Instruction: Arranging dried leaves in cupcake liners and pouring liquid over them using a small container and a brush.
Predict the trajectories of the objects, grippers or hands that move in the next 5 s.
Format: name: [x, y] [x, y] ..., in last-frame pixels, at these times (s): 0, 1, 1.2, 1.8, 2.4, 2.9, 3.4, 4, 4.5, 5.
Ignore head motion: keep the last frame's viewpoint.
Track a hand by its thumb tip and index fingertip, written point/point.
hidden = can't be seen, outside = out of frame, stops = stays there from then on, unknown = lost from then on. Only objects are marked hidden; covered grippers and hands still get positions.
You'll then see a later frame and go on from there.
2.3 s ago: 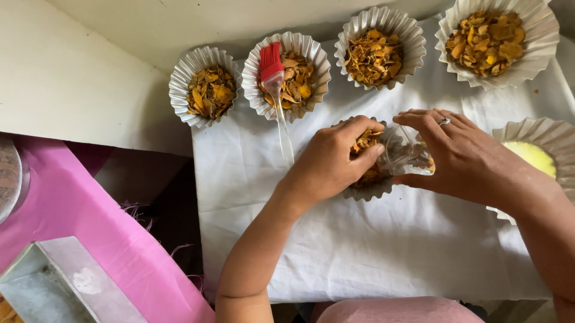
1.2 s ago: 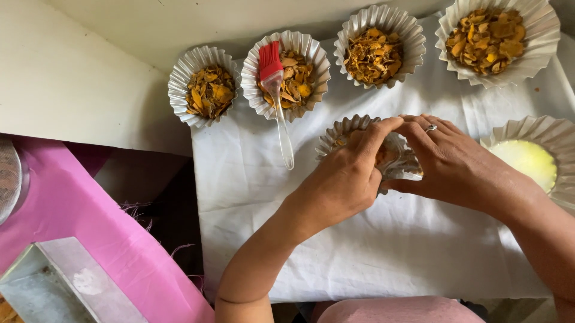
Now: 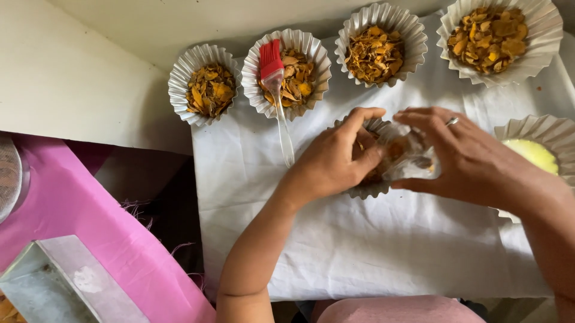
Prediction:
small clear glass jar: [406, 153] [407, 151] [404, 152] [401, 155] [400, 152] [402, 151] [393, 160] [417, 133] [423, 138] [417, 142]
bunch of dried orange leaves: [376, 163] [369, 158] [368, 155] [374, 149] [380, 153] [371, 151] [378, 158] [371, 162] [377, 158] [369, 157]
left hand: [383, 153]/[383, 116] [354, 149]/[360, 143] [366, 152]/[374, 133] [384, 160]/[380, 141] [368, 152]/[386, 134] [378, 152]/[379, 116] [386, 158]/[376, 144] [378, 138]/[372, 107] [347, 169]/[362, 145] [337, 148]/[352, 145]
right hand: [400, 192]/[399, 118] [396, 186]/[395, 116] [395, 187]/[394, 117] [390, 187]/[393, 121] [392, 189]/[396, 119] [393, 191]/[393, 119] [383, 192]/[382, 133] [409, 179]/[416, 91] [415, 179]/[418, 101] [408, 181]/[408, 104]

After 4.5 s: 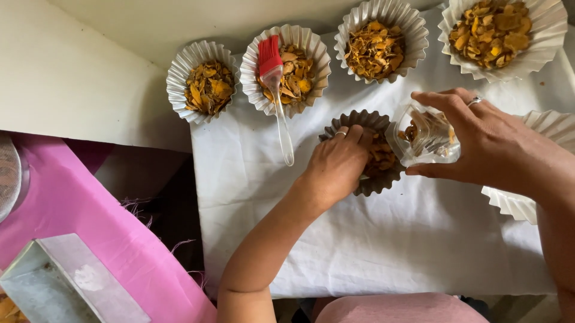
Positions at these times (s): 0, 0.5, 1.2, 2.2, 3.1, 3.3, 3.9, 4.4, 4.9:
small clear glass jar: [424, 135] [418, 140] [402, 146] [401, 146] [398, 147] [400, 147] [400, 151] [396, 157] [395, 160]
bunch of dried orange leaves: [378, 155] [370, 155] [374, 151] [371, 132] [378, 138] [379, 145] [375, 150] [386, 157] [381, 164]
left hand: [347, 167]/[362, 143] [337, 145]/[352, 143] [374, 159]/[371, 131] [388, 136]/[369, 121] [375, 146]/[378, 103] [383, 146]/[384, 103] [383, 159]/[381, 121] [380, 156]/[366, 156] [384, 158]/[376, 148]
right hand: [416, 177]/[420, 98] [409, 179]/[409, 101] [395, 181]/[396, 110] [388, 181]/[397, 109] [384, 179]/[397, 105] [389, 176]/[400, 105] [388, 183]/[396, 122] [388, 194]/[384, 124] [391, 191]/[388, 122]

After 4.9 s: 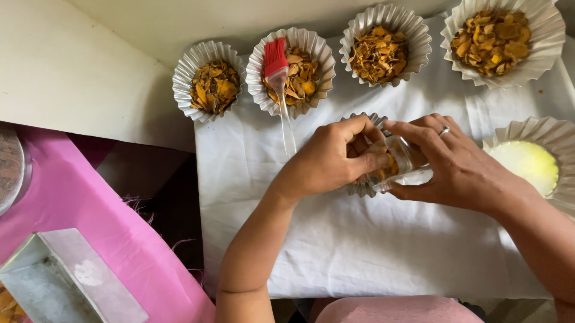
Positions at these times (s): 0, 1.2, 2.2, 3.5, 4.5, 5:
small clear glass jar: [398, 161] [456, 126] [430, 141] [412, 154] [404, 146] [408, 146]
bunch of dried orange leaves: [385, 164] [447, 125] [420, 138] hidden [393, 144] [399, 144]
left hand: [388, 158]/[381, 149] [375, 172]/[388, 146] [354, 156]/[368, 145] [395, 152]/[404, 144] [282, 172]/[290, 176] [289, 161]/[273, 161]
right hand: [393, 192]/[392, 124] [440, 165]/[449, 81] [418, 174]/[413, 98] [399, 189]/[394, 114] [397, 179]/[395, 107] [400, 182]/[398, 104]

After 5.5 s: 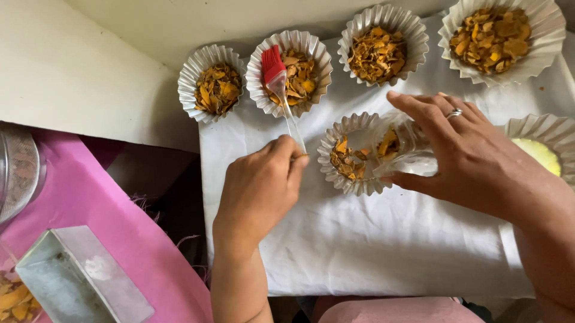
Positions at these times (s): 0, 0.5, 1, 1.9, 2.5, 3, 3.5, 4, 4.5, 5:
small clear glass jar: [402, 146] [407, 137] [408, 146] [409, 142] [412, 141] [423, 133] [420, 134] [411, 135] [409, 132] [414, 131]
bunch of dried orange leaves: [388, 145] [396, 140] [396, 149] [397, 140] [396, 139] [410, 130] [409, 130] [398, 132] [397, 130] [404, 128]
left hand: [301, 161]/[291, 162] [384, 143]/[386, 124] [381, 157]/[382, 139] [401, 204]/[407, 157] [392, 181]/[400, 150] [346, 164]/[357, 154] [357, 169]/[366, 156] [374, 161]/[382, 135] [375, 137]/[383, 124] [391, 136]/[402, 124]
right hand: [394, 184]/[394, 97] [397, 178]/[393, 96] [399, 186]/[393, 104] [391, 172]/[400, 103] [395, 177]/[399, 102] [413, 175]/[406, 93] [412, 172]/[407, 96] [404, 169]/[397, 97] [398, 167]/[396, 97] [399, 171]/[398, 100]

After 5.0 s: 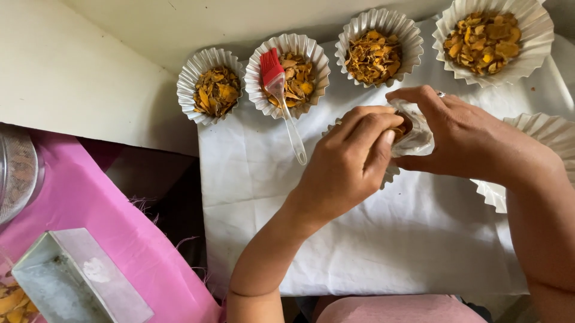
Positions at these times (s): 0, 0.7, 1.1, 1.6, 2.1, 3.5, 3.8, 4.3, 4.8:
small clear glass jar: [409, 129] [387, 147] [436, 105] [419, 117] [414, 119] [401, 131] [399, 140] [404, 142] [393, 139]
bunch of dried orange leaves: [400, 127] [383, 152] [433, 105] [412, 116] [410, 117] [395, 129] [393, 139] [399, 135] [388, 140]
left hand: [387, 132]/[397, 121] [388, 138]/[368, 138] [358, 144]/[373, 132] [344, 170]/[354, 151] [346, 172]/[362, 153] [356, 161]/[364, 157] [377, 150]/[386, 135] [383, 149]/[398, 142] [376, 146]/[370, 130]
right hand: [395, 169]/[393, 100] [374, 183]/[368, 96] [410, 141]/[432, 58] [407, 164]/[409, 72] [406, 159]/[404, 77] [389, 167]/[390, 102] [389, 177]/[381, 112] [396, 177]/[393, 122] [391, 171]/[388, 107]

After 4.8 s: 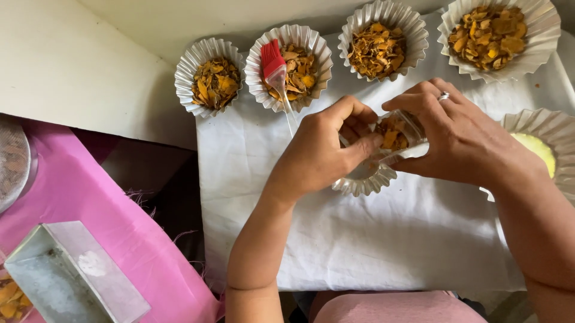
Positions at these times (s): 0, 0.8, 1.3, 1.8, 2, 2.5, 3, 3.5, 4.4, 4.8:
small clear glass jar: [397, 135] [416, 115] [447, 100] [443, 100] [439, 104] [439, 105] [415, 119] [408, 123] [416, 117] [427, 109]
bunch of dried orange leaves: [392, 135] [410, 113] [442, 97] [438, 98] [434, 102] [433, 102] [407, 117] [400, 121] [411, 115] [421, 107]
left hand: [381, 141]/[375, 125] [363, 124]/[363, 113] [351, 170]/[371, 155] [340, 171]/[356, 167] [349, 172]/[365, 161] [331, 164]/[346, 158] [333, 174]/[356, 158] [353, 154]/[356, 157] [346, 141]/[353, 135] [338, 172]/[351, 163]
right hand: [394, 167]/[393, 102] [405, 151]/[407, 67] [424, 135]/[442, 48] [421, 136]/[437, 49] [423, 141]/[432, 53] [422, 143]/[428, 56] [409, 154]/[402, 78] [400, 161]/[396, 88] [404, 160]/[408, 82] [414, 146]/[418, 72]

